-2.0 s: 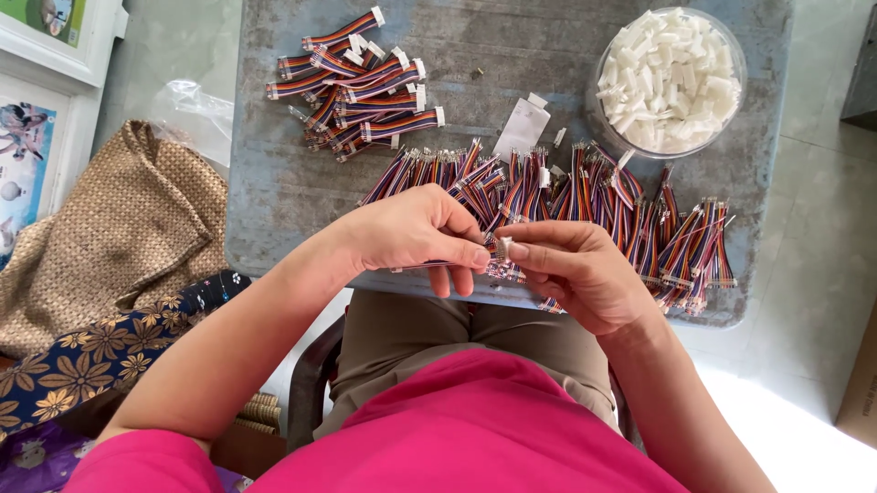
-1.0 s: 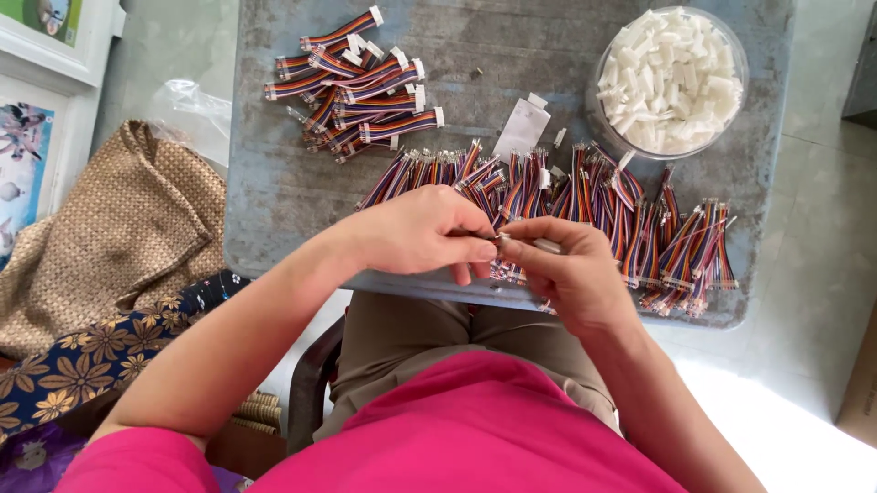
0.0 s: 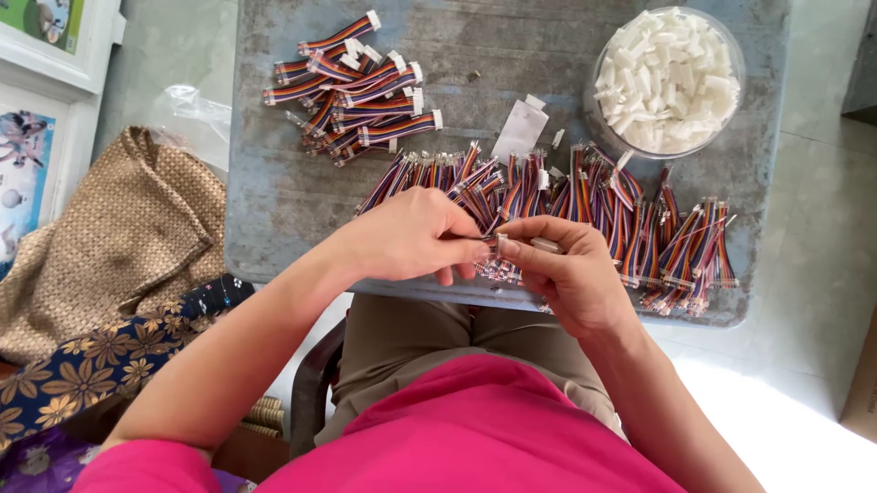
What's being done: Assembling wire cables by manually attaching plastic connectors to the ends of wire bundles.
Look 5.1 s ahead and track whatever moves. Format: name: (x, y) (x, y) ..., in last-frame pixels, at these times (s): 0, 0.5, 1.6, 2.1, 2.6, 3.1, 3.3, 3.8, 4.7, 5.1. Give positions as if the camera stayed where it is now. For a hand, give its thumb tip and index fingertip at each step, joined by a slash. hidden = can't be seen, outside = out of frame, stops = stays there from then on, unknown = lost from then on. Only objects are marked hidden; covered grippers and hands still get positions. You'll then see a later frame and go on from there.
multicolored ribbon cable: (480, 241) (471, 241) (364, 93) stops
white plastic connector: (499, 242) (486, 242) (398, 66) stops
multicolored ribbon cable: hidden hidden (528, 178) (485, 216) (481, 260) (479, 242) (487, 252) (476, 266) (472, 255) (460, 261)
white plastic connector: hidden hidden hidden hidden hidden (544, 226) (530, 226) (509, 237) (520, 248) (517, 248)
left hand: (478, 253)/(480, 270) (477, 247)/(478, 259) (509, 235)/(505, 230) (491, 180)/(510, 179) (521, 242)/(523, 247) (501, 225)/(509, 234) (502, 255)/(511, 271) (505, 259)/(510, 271) (498, 265)/(498, 277) (500, 265)/(498, 275)
right hand: (502, 249)/(502, 231) (483, 249)/(488, 231) (523, 218)/(505, 236) (490, 265)/(479, 272) (533, 215)/(520, 221) (543, 237)/(525, 202) (531, 234)/(514, 203) (523, 241)/(510, 221) (528, 252)/(517, 235) (523, 259)/(514, 239)

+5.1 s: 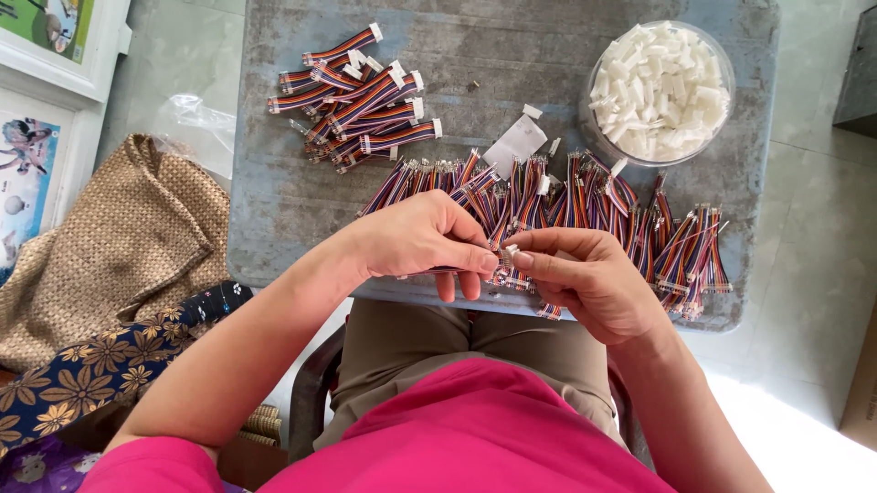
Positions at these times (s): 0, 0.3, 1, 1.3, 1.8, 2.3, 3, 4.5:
multicolored ribbon cable: (455, 266) (456, 263) (478, 237) (478, 241) (478, 242) (479, 240) (477, 232) (484, 234)
white plastic connector: (511, 253) (509, 252) (503, 239) (502, 241) (501, 243) (497, 243) (512, 235) (496, 242)
left hand: (493, 269)/(492, 280) (492, 266)/(491, 273) (492, 251)/(495, 263) (486, 256)/(491, 270) (481, 257)/(488, 271) (481, 246)/(474, 258) (481, 241)/(484, 234) (488, 247)/(482, 239)
right hand: (517, 264)/(508, 244) (516, 260)/(511, 242) (504, 251)/(507, 241) (502, 251)/(502, 241) (501, 249)/(501, 239) (494, 254)/(499, 241) (512, 239)/(511, 229) (493, 244)/(491, 235)

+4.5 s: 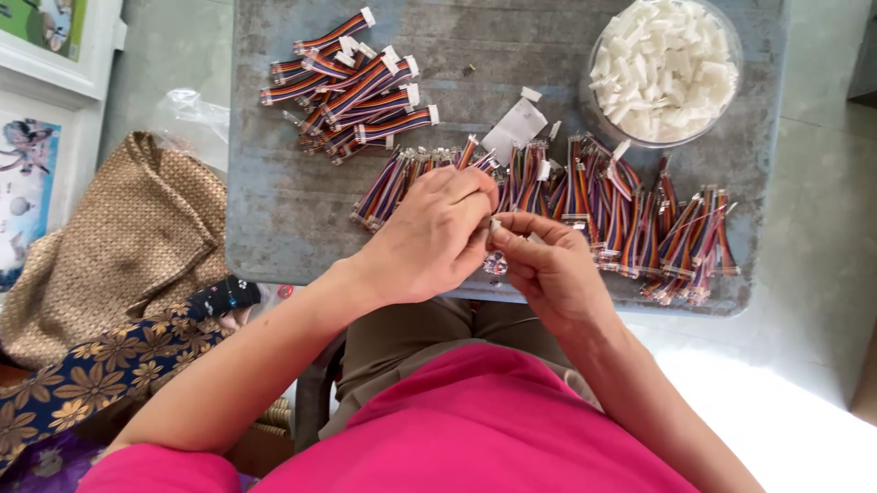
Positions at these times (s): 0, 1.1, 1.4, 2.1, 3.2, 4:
multicolored ribbon cable: (480, 223) (360, 75) stops
white plastic connector: (493, 230) (403, 83) stops
multicolored ribbon cable: hidden (532, 179) (525, 196) (514, 190) (516, 263) (498, 256)
left hand: (485, 236)/(479, 228) (531, 213)/(536, 210) (528, 240)/(537, 235) (536, 219)/(551, 221) (540, 240)/(554, 240) (535, 235)/(539, 244)
right hand: (490, 232)/(489, 223) (548, 206)/(527, 228) (528, 243)/(515, 255) (523, 251)/(518, 273) (548, 202)/(528, 230) (548, 209)/(538, 205)

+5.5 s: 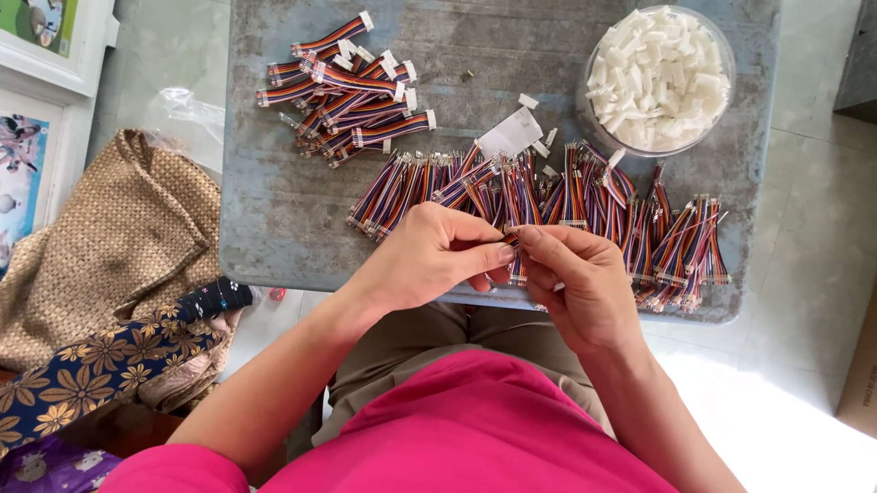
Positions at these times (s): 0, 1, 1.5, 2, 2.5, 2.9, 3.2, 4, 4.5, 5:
multicolored ribbon cable: (496, 249) (494, 269) (493, 260) (453, 270) (450, 264) (452, 262) (451, 260) (470, 256) (481, 249) (485, 243)
left hand: (511, 257)/(519, 261) (507, 294)/(508, 303) (509, 274)/(509, 287) (501, 273)/(498, 282) (500, 265)/(498, 275) (495, 263)/(493, 270) (495, 264)/(497, 264) (488, 263)/(497, 265) (493, 262)/(500, 268) (499, 262)/(502, 274)
right hand: (527, 233)/(514, 235) (522, 272)/(511, 224) (524, 265)/(513, 249) (531, 261)/(517, 239) (528, 258)/(518, 237) (523, 259)/(515, 239) (517, 254)/(515, 236) (517, 264)/(513, 248) (518, 261)/(516, 247) (506, 252)/(509, 242)

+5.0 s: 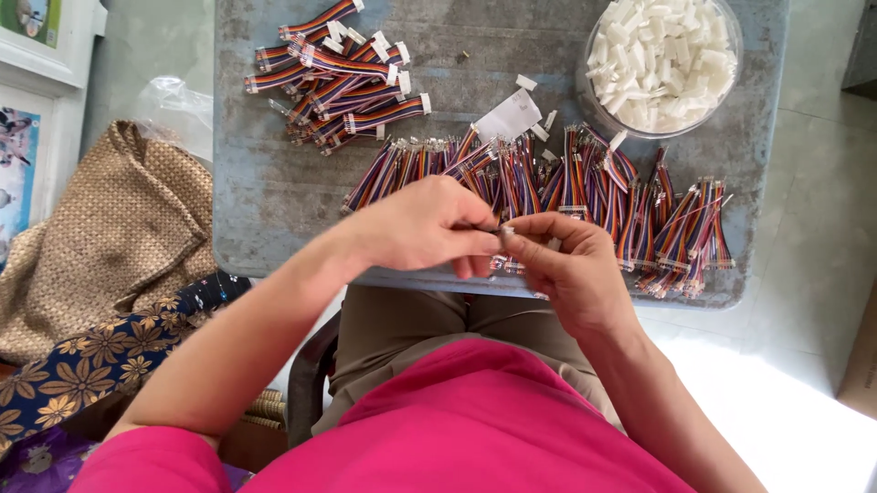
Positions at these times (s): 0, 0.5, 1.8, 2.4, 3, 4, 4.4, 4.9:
multicolored ribbon cable: (480, 230) (481, 229) (344, 54) stops
white plastic connector: (506, 231) (508, 227) (361, 18) stops
multicolored ribbon cable: hidden hidden (418, 186) (444, 200) (459, 275) (453, 270) (470, 263) (458, 268)
white plastic connector: hidden hidden hidden hidden hidden (497, 232) (503, 244) (506, 261)
left hand: (495, 250)/(498, 262) (497, 242)/(490, 264) (443, 190)/(426, 190) (468, 231)/(480, 232) (497, 241)/(504, 250) (485, 266)/(493, 272) (492, 261)/(498, 273) (486, 280)/(489, 287)
right hand: (503, 239)/(506, 228) (507, 236)/(510, 225) (527, 198)/(509, 199) (464, 245)/(455, 236) (489, 214)/(481, 213) (510, 234)/(499, 219) (515, 256)/(502, 234) (516, 275)/(506, 250)

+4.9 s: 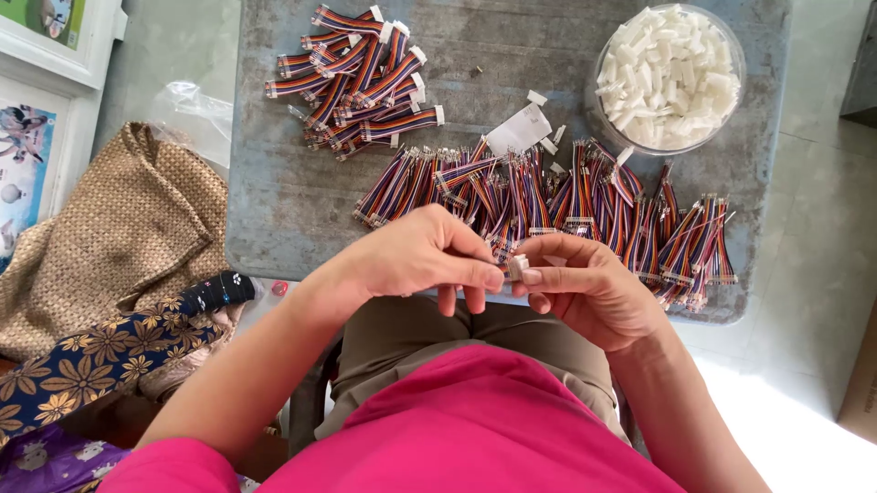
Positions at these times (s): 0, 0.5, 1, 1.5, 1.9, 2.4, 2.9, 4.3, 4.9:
multicolored ribbon cable: (473, 271) (457, 272) (466, 270) (482, 254) (482, 249) (481, 253) (484, 247) (497, 230) (390, 65)
white plastic connector: (518, 267) (512, 264) (513, 268) (507, 261) (503, 258) (503, 256) (503, 251) (512, 232) (409, 52)
left hand: (500, 283)/(502, 290) (499, 279)/(497, 289) (497, 281)/(492, 290) (492, 270)/(499, 276) (490, 266)/(497, 272) (488, 263)/(484, 285) (484, 252)/(467, 263) (489, 242)/(499, 229) (397, 72)/(380, 59)
right hand: (527, 280)/(518, 256) (526, 275)/(513, 243) (523, 279)/(513, 254) (511, 271)/(512, 251) (505, 266)/(506, 251) (502, 263)/(503, 248) (500, 259)/(502, 244) (515, 242)/(516, 227) (557, 215)/(589, 221)

